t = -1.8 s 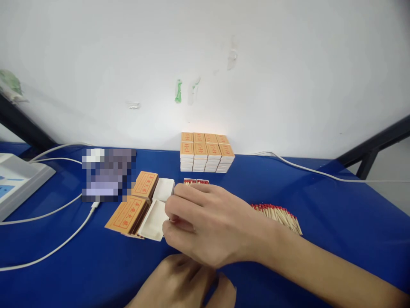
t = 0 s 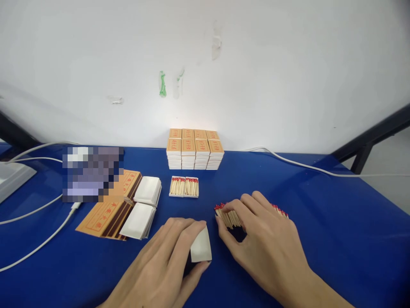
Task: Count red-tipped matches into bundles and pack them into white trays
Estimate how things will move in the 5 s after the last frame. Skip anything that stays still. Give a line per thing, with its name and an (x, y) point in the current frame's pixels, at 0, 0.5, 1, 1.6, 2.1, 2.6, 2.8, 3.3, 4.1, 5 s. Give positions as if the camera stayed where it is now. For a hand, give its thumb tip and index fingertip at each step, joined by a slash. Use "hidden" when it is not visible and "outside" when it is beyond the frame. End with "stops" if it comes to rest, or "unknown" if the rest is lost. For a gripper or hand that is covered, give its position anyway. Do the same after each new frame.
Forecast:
empty white matchbox tray: (201, 245) (201, 246) (196, 250) (193, 247) (195, 252) (194, 258) (193, 258) (188, 248) stops
small bundle of red-tipped matches: (220, 215) (214, 217) (212, 219) (209, 220) stops
left hand: (200, 253)/(206, 228) (197, 254)/(206, 225) (187, 259)/(205, 223) (194, 268)/(208, 230) (194, 259)/(204, 229) (199, 267)/(206, 231) (199, 264)/(206, 232) (205, 257)/(202, 229) (205, 254)/(205, 225) (206, 257)/(205, 228)
right hand: (224, 210)/(230, 220) (220, 211)/(226, 226) (217, 213)/(222, 228) (219, 213)/(222, 225) (217, 215)/(221, 228) (222, 211)/(225, 224) (228, 210)/(233, 222) (231, 213)/(233, 228) (220, 217)/(225, 231) (220, 228)/(211, 211)

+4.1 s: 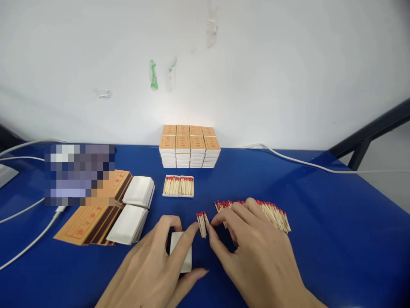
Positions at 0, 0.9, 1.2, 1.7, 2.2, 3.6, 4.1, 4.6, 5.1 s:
right hand: (216, 219)/(220, 233) (215, 230)/(206, 212) (209, 240)/(202, 215) (226, 212)/(225, 214) (226, 213)/(230, 226) (216, 210)/(202, 204) (223, 209)/(215, 214) (218, 230)/(216, 222) (211, 234)/(207, 217)

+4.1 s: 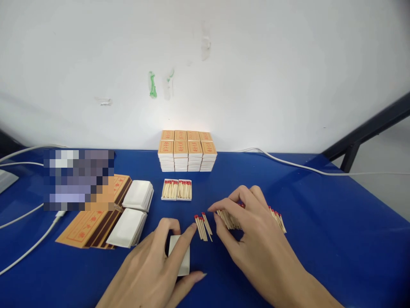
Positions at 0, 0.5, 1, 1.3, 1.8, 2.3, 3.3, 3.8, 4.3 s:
right hand: (220, 212)/(212, 217) (215, 233)/(214, 224) (209, 236)/(205, 220) (210, 231)/(206, 213) (221, 213)/(222, 218) (219, 212)/(222, 221) (214, 226)/(222, 242) (214, 217)/(222, 234) (227, 216)/(228, 227)

